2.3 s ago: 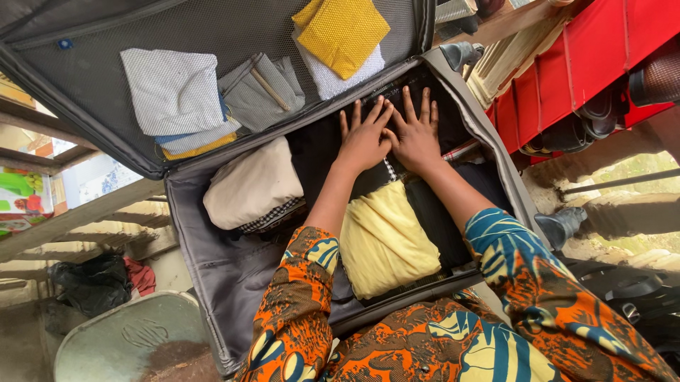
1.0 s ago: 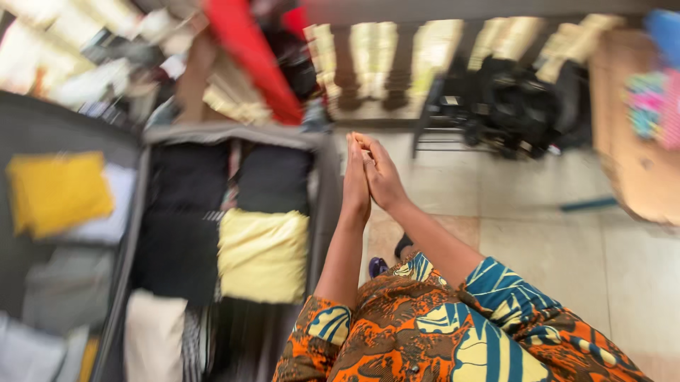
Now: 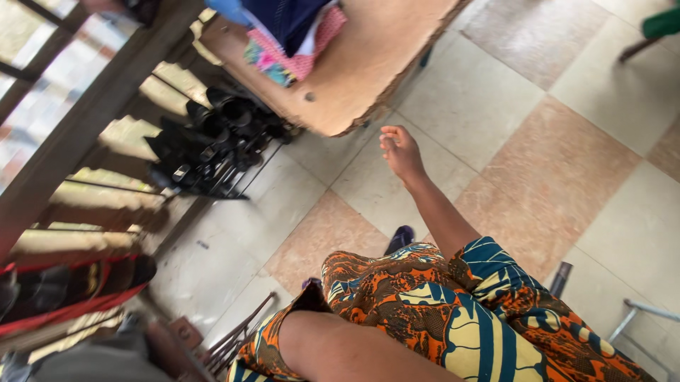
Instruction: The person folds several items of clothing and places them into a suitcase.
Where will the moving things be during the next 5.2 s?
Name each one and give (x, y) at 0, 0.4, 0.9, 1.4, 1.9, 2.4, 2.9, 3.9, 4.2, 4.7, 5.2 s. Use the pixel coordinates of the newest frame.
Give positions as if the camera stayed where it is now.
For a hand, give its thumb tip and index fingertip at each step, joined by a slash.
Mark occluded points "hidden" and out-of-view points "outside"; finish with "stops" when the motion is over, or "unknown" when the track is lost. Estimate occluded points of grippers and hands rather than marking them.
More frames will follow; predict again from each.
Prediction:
navy blue garment with beaded trim: (289, 21) (289, 21) (289, 21) (289, 21) (332, 5) (337, 6) outside outside outside outside outside
left hand: (425, 369)/(502, 345) (593, 99)/(656, 102) outside outside outside outside outside outside outside outside outside
right hand: (383, 137)/(383, 130) (457, 99)/(455, 93) outside outside outside outside outside outside outside outside outside

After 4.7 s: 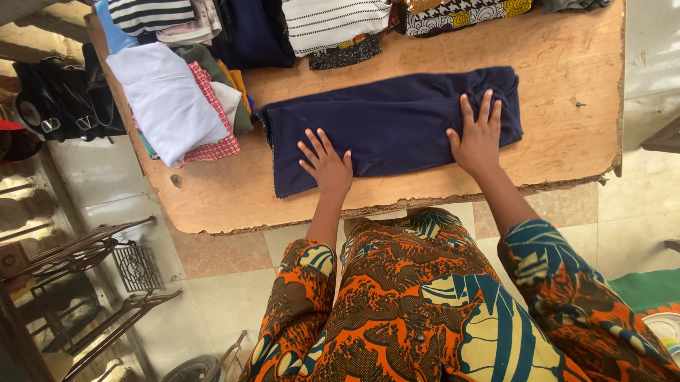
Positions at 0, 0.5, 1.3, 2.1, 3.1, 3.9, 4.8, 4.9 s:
navy blue garment with beaded trim: (391, 126) (417, 99) (408, 129) (404, 142) (403, 111) (422, 125) (415, 150) (411, 149)
left hand: (349, 151)/(317, 130) (327, 98)/(330, 75) (317, 241)/(326, 227) (323, 172)/(323, 172) (281, 2)/(285, 9) (314, 57)/(321, 18) (320, 196)/(321, 166) (330, 199)/(321, 170)
right hand: (449, 132)/(465, 96) (482, 91)/(485, 60) (506, 203)/(497, 193) (485, 147)/(488, 127) (526, 18)/(544, 6) (523, 47)/(527, 24) (512, 154)/(516, 134) (481, 155)/(491, 128)

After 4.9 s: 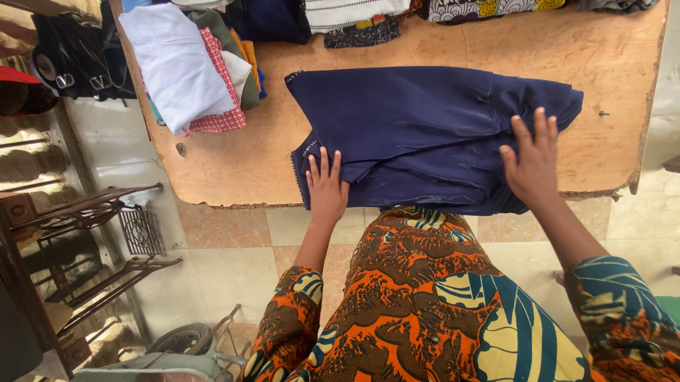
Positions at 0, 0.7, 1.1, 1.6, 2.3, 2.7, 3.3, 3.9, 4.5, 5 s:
navy blue garment with beaded trim: (427, 139) (421, 115) (423, 125) (429, 100) (427, 95) (428, 101) (381, 105) (385, 116) (356, 121) (349, 116)
left hand: (342, 182)/(337, 152) (319, 202)/(280, 204) (326, 221)/(327, 219) (306, 88)/(314, 88) (349, 85)/(334, 49) (385, 116)/(356, 80) (384, 96)/(386, 97) (383, 120)/(357, 96) (310, 120)/(329, 119) (346, 156)/(316, 154)
right hand: (504, 149)/(517, 122) (496, 180)/(494, 152) (518, 186)/(512, 164) (548, 88)/(555, 88) (529, 96)/(551, 85) (535, 89)/(556, 86) (415, 127)/(434, 100) (441, 108)/(447, 103) (328, 158)/(335, 126) (345, 145)/(344, 114)

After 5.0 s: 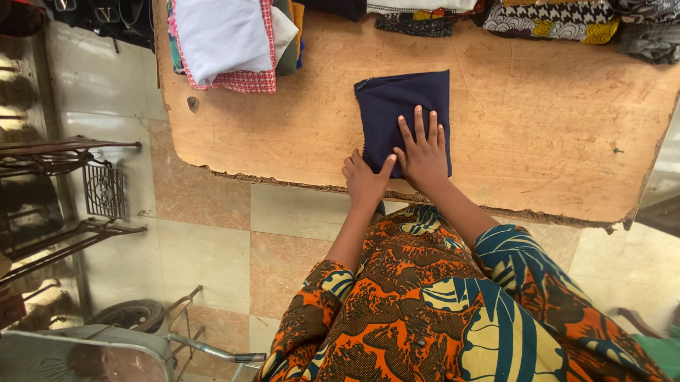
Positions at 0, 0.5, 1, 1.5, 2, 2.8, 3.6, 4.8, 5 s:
navy blue garment with beaded trim: (404, 119) (372, 143) (366, 142) (351, 180) (179, 232) outside outside outside outside
left hand: (392, 160)/(355, 152) (344, 127)/(313, 114) (357, 165)/(350, 175) (334, 198)/(339, 185) (144, 277)/(156, 246) outside outside outside outside
right hand: (395, 148)/(402, 117) (399, 129)/(408, 121) (379, 116)/(396, 107) (364, 144)/(364, 158) (189, 188)/(199, 198) outside outside outside outside

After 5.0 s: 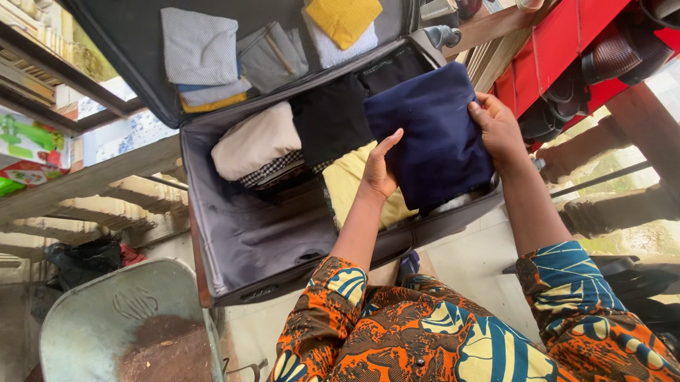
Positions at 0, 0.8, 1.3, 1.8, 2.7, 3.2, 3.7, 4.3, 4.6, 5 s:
navy blue garment with beaded trim: (431, 136) (372, 137) (376, 130) (376, 128) (369, 119) (371, 118) (367, 130) (378, 137) (379, 132) (332, 106)
left hand: (398, 133)/(409, 130) (355, 142)/(323, 127) (370, 125)/(369, 94) (376, 122)/(370, 90) (362, 119)/(337, 98) (354, 106)/(334, 108) (367, 110)/(353, 84) (376, 119)/(367, 95) (374, 108)/(361, 89) (372, 121)/(362, 95)
right hand: (471, 105)/(464, 99) (365, 129)/(375, 101) (371, 132)/(384, 104) (362, 166)/(398, 105) (361, 170)/(389, 111) (363, 172)/(391, 109) (358, 184)/(379, 117) (364, 189)/(385, 128) (367, 184)/(382, 136) (390, 143)/(384, 132)

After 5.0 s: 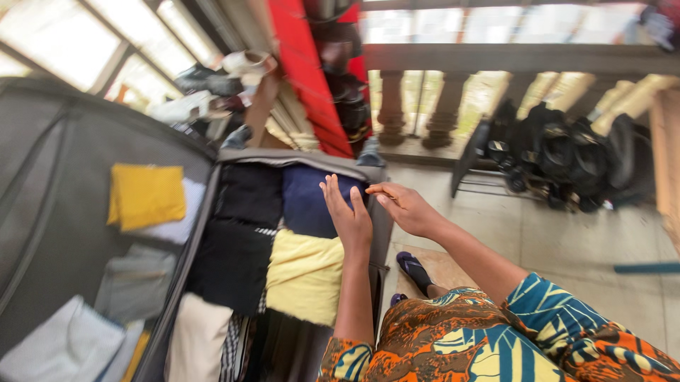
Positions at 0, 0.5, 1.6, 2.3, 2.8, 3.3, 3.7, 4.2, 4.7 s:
left hand: (355, 190)/(334, 175) (426, 228)/(419, 206) outside/(663, 365) outside outside outside outside outside outside
right hand: (380, 197)/(370, 190) (429, 223)/(420, 213) outside/(652, 370) outside outside outside outside outside outside

